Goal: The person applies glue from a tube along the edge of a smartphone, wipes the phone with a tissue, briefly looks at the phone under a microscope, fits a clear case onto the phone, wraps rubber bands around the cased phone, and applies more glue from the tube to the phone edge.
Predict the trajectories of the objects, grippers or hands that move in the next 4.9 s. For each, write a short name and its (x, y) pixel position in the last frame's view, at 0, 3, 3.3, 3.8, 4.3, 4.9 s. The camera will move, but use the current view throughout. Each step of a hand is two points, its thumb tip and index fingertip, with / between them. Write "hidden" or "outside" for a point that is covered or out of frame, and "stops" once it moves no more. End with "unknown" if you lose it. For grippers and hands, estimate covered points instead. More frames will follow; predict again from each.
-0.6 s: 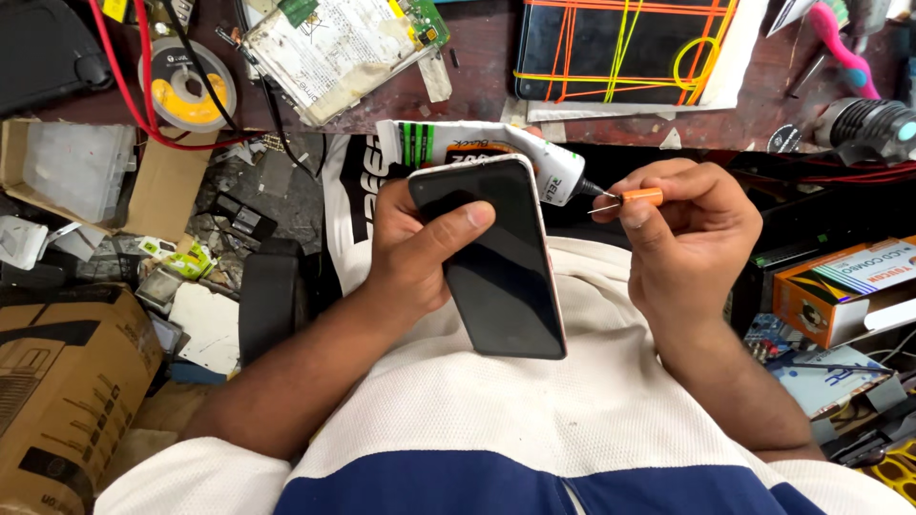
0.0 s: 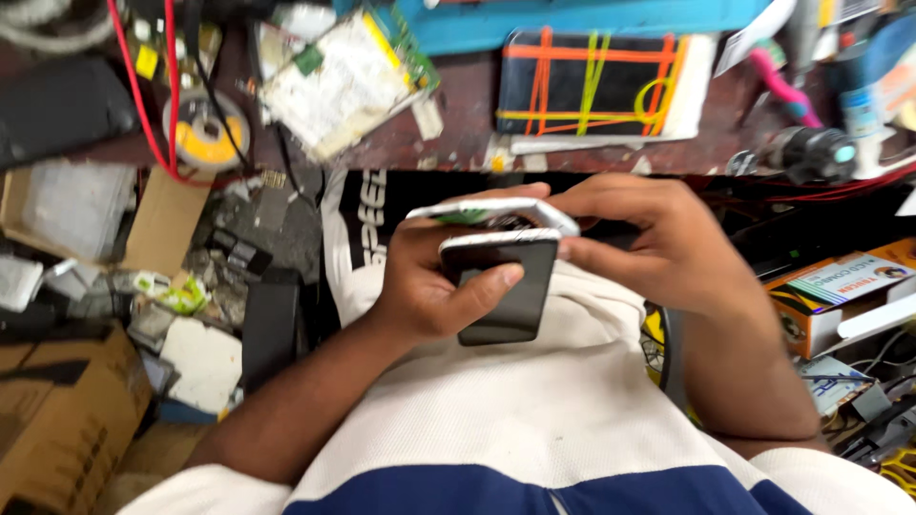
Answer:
black smartphone with white edges: (501, 286) (484, 276) (491, 286) (478, 258) (472, 251) (499, 299)
white glue tube: (494, 213) outside stops
white wiping tissue: hidden outside (542, 207) (507, 163) (492, 143) (533, 185)
green spray bottle: hidden outside outside outside outside (693, 222)
left hand: (510, 271)/(527, 220) (488, 232)/(503, 212) (505, 253)/(523, 199) (480, 218)/(502, 186) (475, 216)/(492, 168) (511, 265)/(534, 223)
right hand: (563, 255)/(550, 217) outside (568, 193)/(563, 179) outside outside (635, 251)/(632, 209)

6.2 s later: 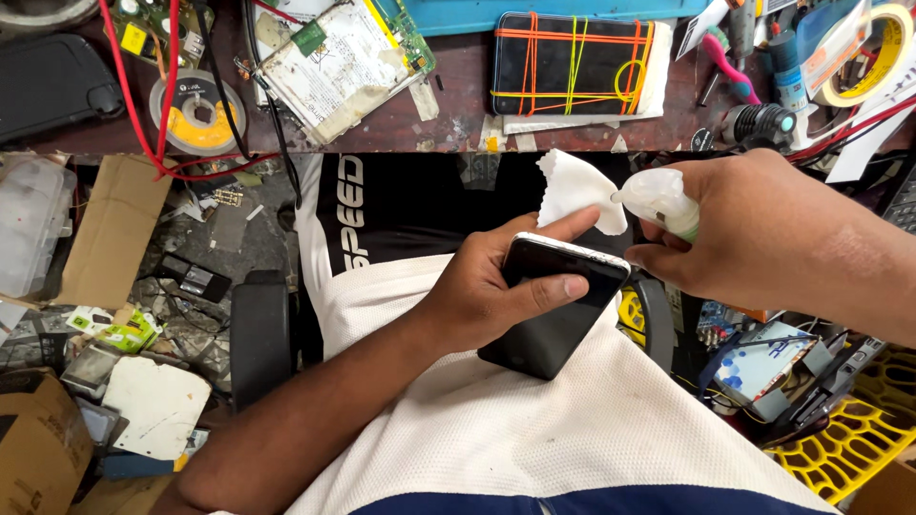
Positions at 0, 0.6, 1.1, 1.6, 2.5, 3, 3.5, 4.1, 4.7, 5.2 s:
black smartphone with white edges: (552, 308) (553, 311) (555, 311) (555, 311) (523, 285) (503, 265) (502, 266) (534, 281) (532, 323) (526, 326)
white wiping tissue: (578, 190) (577, 192) (580, 194) (579, 194) (552, 160) (524, 143) (524, 144) (566, 147) (533, 236) (548, 247)
green spray bottle: (667, 206) (670, 215) (677, 215) (675, 215) outside outside outside hidden hidden hidden
left hand: (580, 291)/(591, 219) (579, 295)/(592, 223) (580, 296)/(595, 229) (580, 299)/(595, 230) (540, 253)/(554, 194) (511, 232)/(519, 171) (512, 232)/(521, 175) (551, 247)/(558, 190) (564, 272)/(571, 249) (573, 285)/(573, 266)
right hand: (643, 272)/(651, 231) (658, 267)/(669, 234) (660, 257)/(656, 218) (663, 254)/(651, 223) outside unknown

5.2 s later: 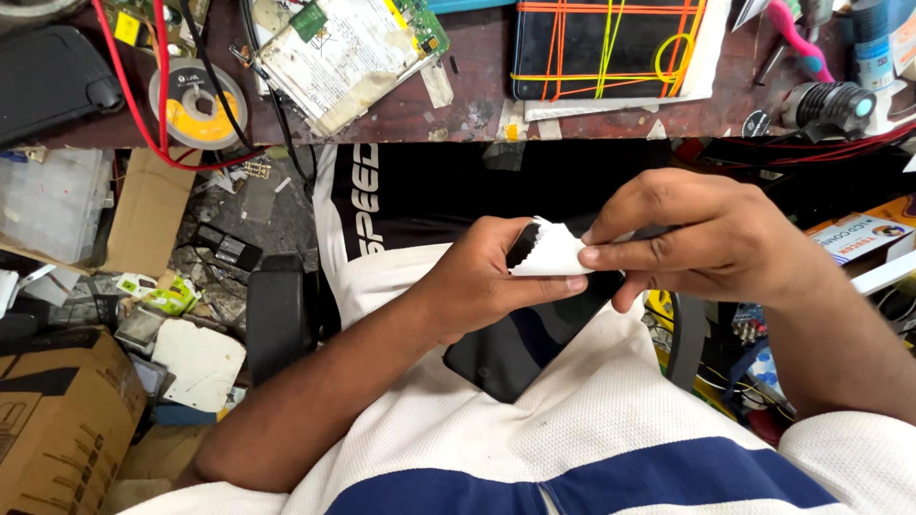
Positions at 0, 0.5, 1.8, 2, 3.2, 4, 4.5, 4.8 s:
black smartphone with white edges: (527, 326) (524, 318) (512, 265) (520, 272) (528, 297) (533, 297) (512, 283) (501, 279)
white wiping tissue: (551, 250) (581, 269) (568, 283) (579, 265) (546, 280) (680, 301) (614, 283) (623, 261)
left hand: (578, 288)/(581, 266) (565, 280)/(577, 262) (526, 224)/(530, 219) (540, 248)/(538, 243) (561, 311)/(555, 287) (548, 326)/(560, 288) (526, 305)/(536, 274) (502, 266)/(501, 260)
right hand: (618, 316)/(589, 262) (607, 275)/(620, 256) (567, 286)/(584, 273) (585, 268)/(599, 257) (576, 299)/(584, 271) (664, 291)/(675, 258) (634, 311)/(633, 278) (624, 282)/(649, 259)

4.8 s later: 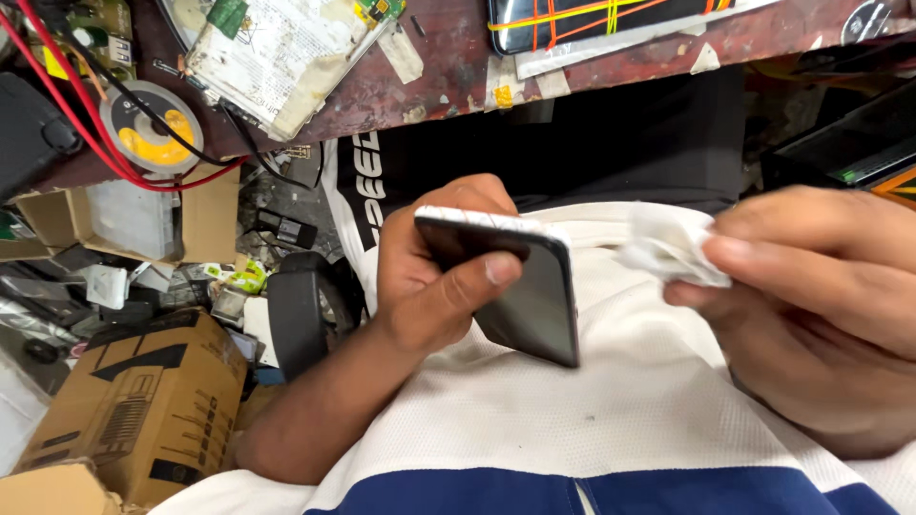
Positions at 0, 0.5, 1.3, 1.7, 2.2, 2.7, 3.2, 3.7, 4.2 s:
black smartphone with white edges: (512, 283) (480, 239) (478, 251) (515, 282) (535, 288) (580, 290) (585, 320) stops
white wiping tissue: (673, 249) (536, 224) (619, 360) (599, 288) (615, 308) (675, 268) (657, 285) (630, 283) (620, 291)
left hand: (511, 269)/(513, 257) (480, 210)/(476, 229) (432, 215)/(441, 201) (508, 258)/(505, 260) (537, 264)/(532, 267) (606, 314)/(596, 278) (621, 340)/(608, 306) stops
right hand: (677, 272)/(708, 248) (583, 264)/(549, 240) (669, 372)/(656, 354) (595, 293)/(613, 273) (609, 324)/(619, 301) (663, 284)/(684, 253) (661, 316)/(682, 290) (659, 313)/(678, 290) (643, 318)/(655, 294)

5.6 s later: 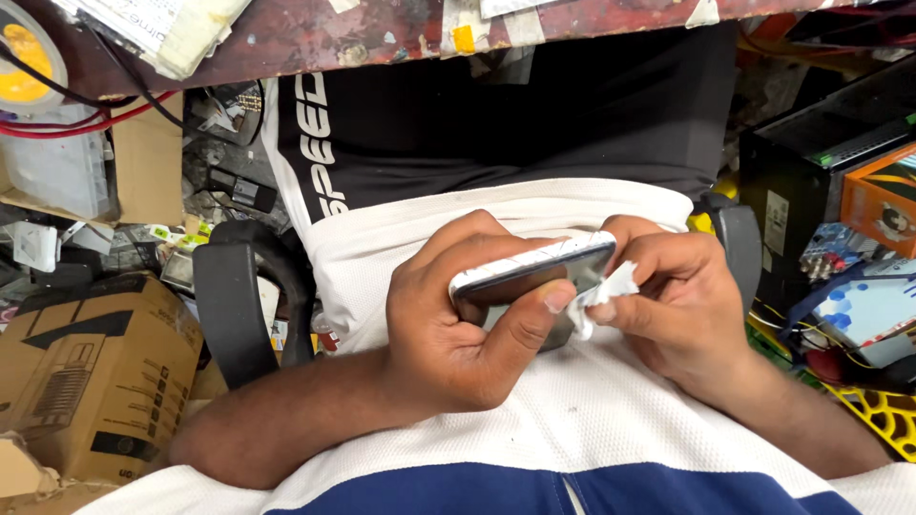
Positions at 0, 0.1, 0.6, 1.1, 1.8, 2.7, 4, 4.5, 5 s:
black smartphone with white edges: (532, 279) (532, 279) (552, 284) (563, 296) (577, 294) (528, 280) (585, 359) (589, 358) (605, 368)
white wiping tissue: (603, 298) (594, 309) (634, 285) (646, 285) (676, 267) (617, 234) (789, 156) (781, 403) (633, 398)
left hand: (560, 296)/(547, 257) (558, 292)/(548, 252) (584, 303)/(582, 250) (591, 323)/(592, 269) (604, 327)/(606, 273) (546, 254)/(537, 233) (608, 378)/(608, 318) (616, 376)/(615, 313) (602, 375)/(621, 323)
right hand: (606, 319)/(618, 316) (595, 326)/(606, 317) (671, 290)/(676, 258) (651, 291)/(653, 248) (656, 295)/(666, 264) (600, 231)/(617, 199) (822, 193)/(838, 164) (793, 428)/(801, 381) (639, 386)/(644, 330)

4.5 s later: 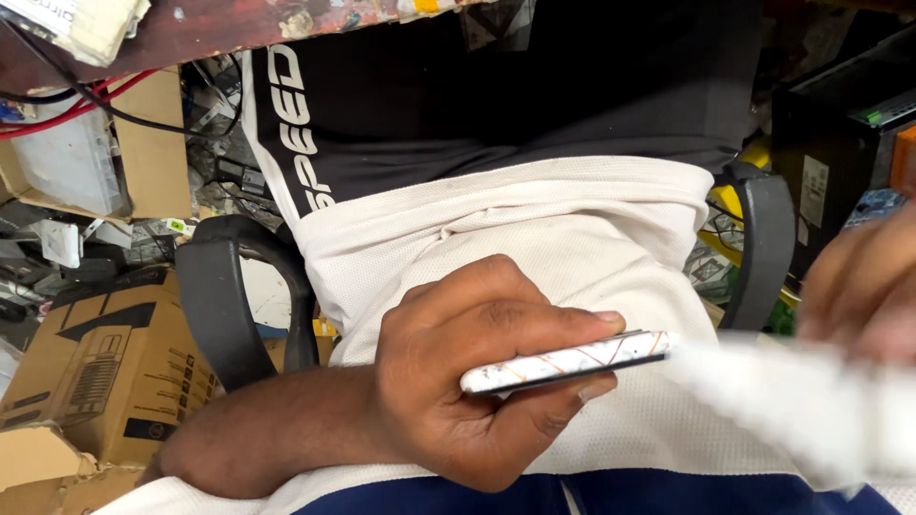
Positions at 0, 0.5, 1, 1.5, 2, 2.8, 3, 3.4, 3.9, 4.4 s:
black smartphone with white edges: (567, 363) (585, 374) (585, 361) (586, 354) (574, 330) (500, 257) (462, 220) (461, 187) (484, 181) (485, 234)
white wiping tissue: (794, 408) (618, 407) (649, 383) (639, 383) (652, 359) (571, 345) (650, 247) (598, 315) (559, 309) hidden
left hand: (598, 383)/(596, 313) (585, 380)/(601, 326) (594, 371)/(599, 316) (600, 365)/(603, 307) (591, 349)/(593, 296) (516, 224)/(509, 212) (432, 152)/(451, 144) (378, 123)/(424, 123) (467, 162)/(435, 104) (470, 226)/(436, 171)
right hand: (808, 435)/(818, 386) (626, 391)/(630, 332) (662, 374)/(634, 338) (653, 369)/(631, 331) (642, 347)/(626, 299) (582, 316)/(560, 260) (677, 219)/(664, 186) (565, 278)/(535, 204) (538, 249)/(545, 172) (528, 277)/(546, 249)

